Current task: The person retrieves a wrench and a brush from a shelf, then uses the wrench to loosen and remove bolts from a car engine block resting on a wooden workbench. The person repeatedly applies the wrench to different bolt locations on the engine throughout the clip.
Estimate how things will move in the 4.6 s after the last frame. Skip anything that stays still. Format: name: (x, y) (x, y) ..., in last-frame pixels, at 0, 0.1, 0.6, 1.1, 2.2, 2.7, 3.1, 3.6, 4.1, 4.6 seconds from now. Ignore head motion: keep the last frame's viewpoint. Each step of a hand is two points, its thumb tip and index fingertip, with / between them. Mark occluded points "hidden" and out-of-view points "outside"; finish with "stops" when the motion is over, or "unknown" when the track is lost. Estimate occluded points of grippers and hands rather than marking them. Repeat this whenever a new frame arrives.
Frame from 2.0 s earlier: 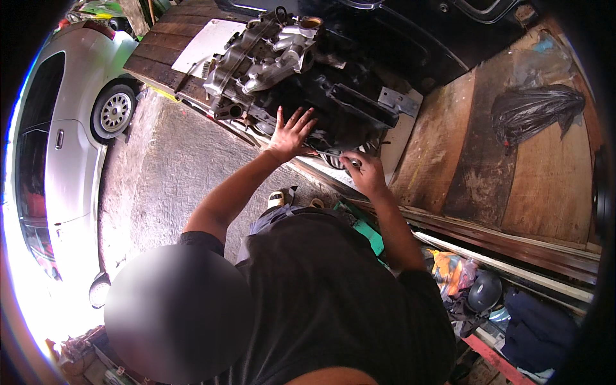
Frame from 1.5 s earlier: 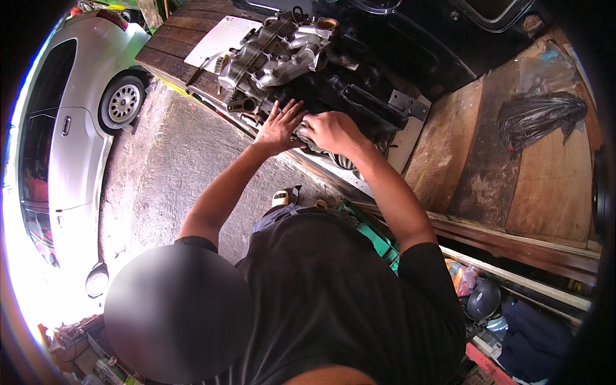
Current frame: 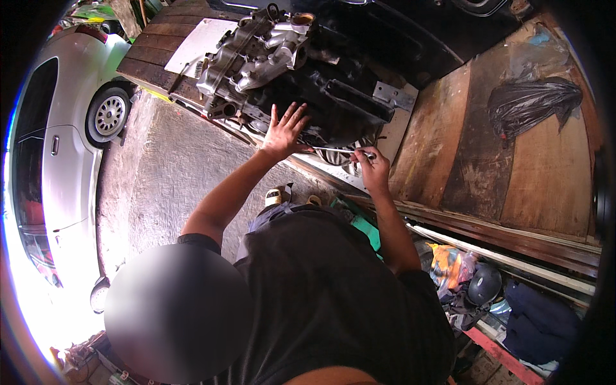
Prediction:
silver L-shaped socket wrench: (342, 150) (341, 151) (313, 133) (319, 133) (335, 162) (337, 160) (335, 162) (335, 160) (285, 130) (315, 136)
left hand: (311, 150)/(308, 116) (311, 150)/(308, 116) (297, 149)/(299, 114) (294, 151)/(298, 116) (310, 151)/(310, 115) (308, 152)/(308, 117) (308, 153)/(309, 117) (309, 151)/(309, 117) (288, 145)/(287, 113) (289, 147)/(288, 111)
right hand: (357, 152)/(356, 151) (354, 152)/(354, 150) (309, 124)/(315, 119) (320, 123)/(326, 121) (345, 167)/(346, 163) (344, 166)/(345, 162) (343, 167)/(344, 162) (340, 164)/(342, 159) (281, 132)/(290, 127) (319, 128)/(321, 126)

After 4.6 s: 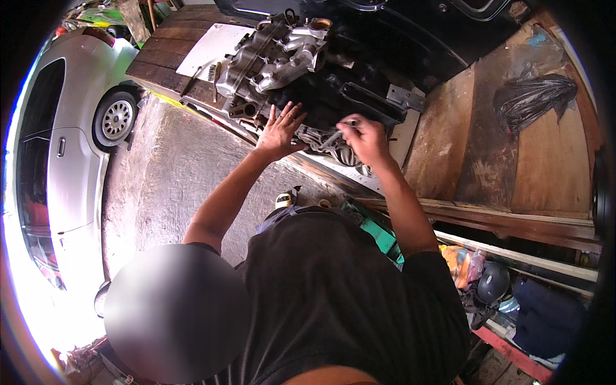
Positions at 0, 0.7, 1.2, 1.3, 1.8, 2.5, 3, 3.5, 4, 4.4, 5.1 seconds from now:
silver L-shaped socket wrench: (336, 136) (357, 152) (349, 147) (345, 142) (308, 111) (356, 159) (356, 160) (354, 151) (330, 130) (343, 136) (365, 156)
left hand: (306, 148)/(305, 113) (326, 151)/(331, 114) unknown
right hand: (339, 127)/(341, 126) (374, 154)/(370, 152) (356, 146)/(359, 144) (350, 138)/(353, 136) (308, 112)/(316, 108) (374, 164)/(371, 163) (373, 167)/(371, 165) (366, 154)/(367, 150) (326, 119)/(331, 116) (348, 125)/(351, 126) (360, 177)/(359, 176)

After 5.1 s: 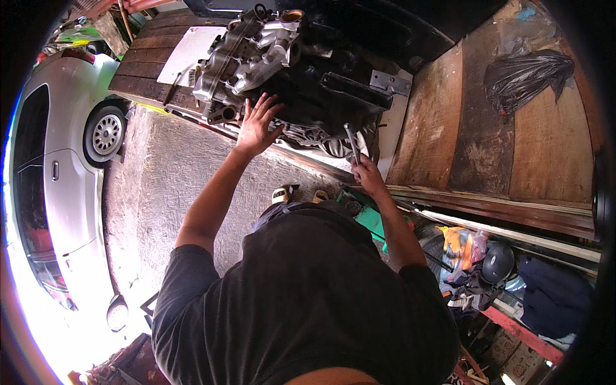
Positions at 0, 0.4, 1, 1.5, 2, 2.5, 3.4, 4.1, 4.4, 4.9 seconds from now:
silver L-shaped socket wrench: (353, 145) (342, 157) (329, 145) (329, 147) (336, 140) (336, 138) (333, 143) (328, 136) (324, 132) (294, 116)
right hand: (351, 168)/(350, 167) (341, 166)/(341, 160) (342, 155)/(339, 149) (340, 151)/(341, 150) (351, 139)/(350, 137) (352, 138)/(351, 138) (352, 141)/(350, 142) (334, 131)/(334, 127) (325, 124)/(329, 119) (292, 122)/(298, 113)

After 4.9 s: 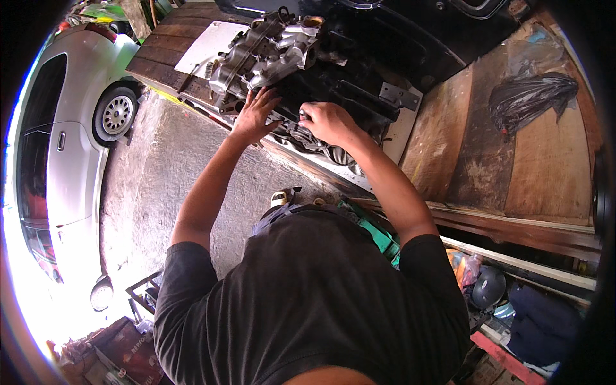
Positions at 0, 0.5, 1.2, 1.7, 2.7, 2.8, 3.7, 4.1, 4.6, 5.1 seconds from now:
silver L-shaped socket wrench: (303, 117) (338, 143) (346, 164) (339, 148) (340, 155) (340, 157) (349, 156) (334, 138) (288, 112) (339, 150)
left hand: (277, 123)/(281, 96) (280, 124)/(285, 101) (283, 127)/(288, 105) (308, 146)/(314, 113) (315, 149)/(317, 111) unknown
right hand: (300, 123)/(307, 115) (345, 143)/(352, 141) (353, 167)/(359, 169) (354, 154)/(360, 152) (351, 159)/(355, 159) (351, 164)/(354, 163) (359, 164)/(357, 158) (338, 131)/(343, 131) (289, 117)/(296, 113) (343, 151)/(346, 148)

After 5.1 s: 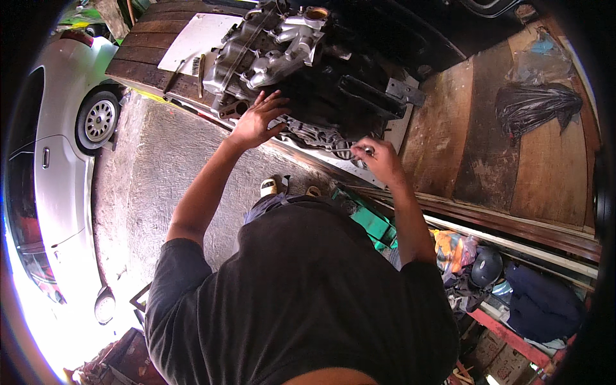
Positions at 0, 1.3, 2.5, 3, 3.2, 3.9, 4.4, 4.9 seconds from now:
silver L-shaped socket wrench: (348, 149) (345, 164) (347, 162) (348, 154) (345, 148) (282, 123) (276, 141) (307, 143)
left hand: (284, 127)/(288, 110) (320, 148)/(326, 113) (318, 149)/(323, 118) (317, 147)/(324, 113) (286, 121)/(287, 98) (257, 95)/(264, 85) (261, 102)/(269, 92) (266, 112)/(270, 99)
right hand: (353, 150)/(355, 146) (345, 175)/(348, 168) (347, 173)/(349, 166) (350, 159)/(352, 153) (343, 152)/(347, 146) (280, 130)/(290, 123) (281, 148)/(283, 149) (307, 148)/(311, 145)

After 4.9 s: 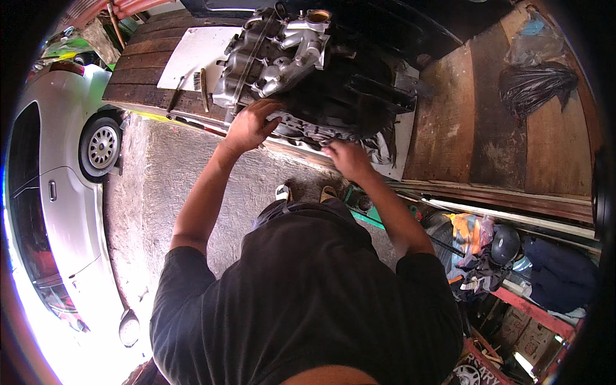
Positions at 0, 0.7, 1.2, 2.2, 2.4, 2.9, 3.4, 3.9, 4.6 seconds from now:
silver L-shaped socket wrench: (323, 145) (369, 147) (369, 149) (369, 156) (363, 158) (365, 159) (358, 145) (309, 137) (367, 156)
left hand: (281, 119)/(283, 106) (335, 148)/(339, 112) (337, 147)/(339, 110) (334, 149)/(335, 111) (334, 148)/(335, 110) (332, 145)/(334, 108) (286, 110)/(286, 92) (287, 107)/(293, 99) (287, 114)/(291, 102)
right hand: (324, 150)/(328, 147) (385, 146)/(385, 147) (381, 151)/(380, 149) (372, 161)/(372, 156) (367, 163)/(367, 158) (365, 166)/(367, 160) (353, 144)/(359, 138) (310, 141)/(313, 136) (377, 158)/(383, 160)

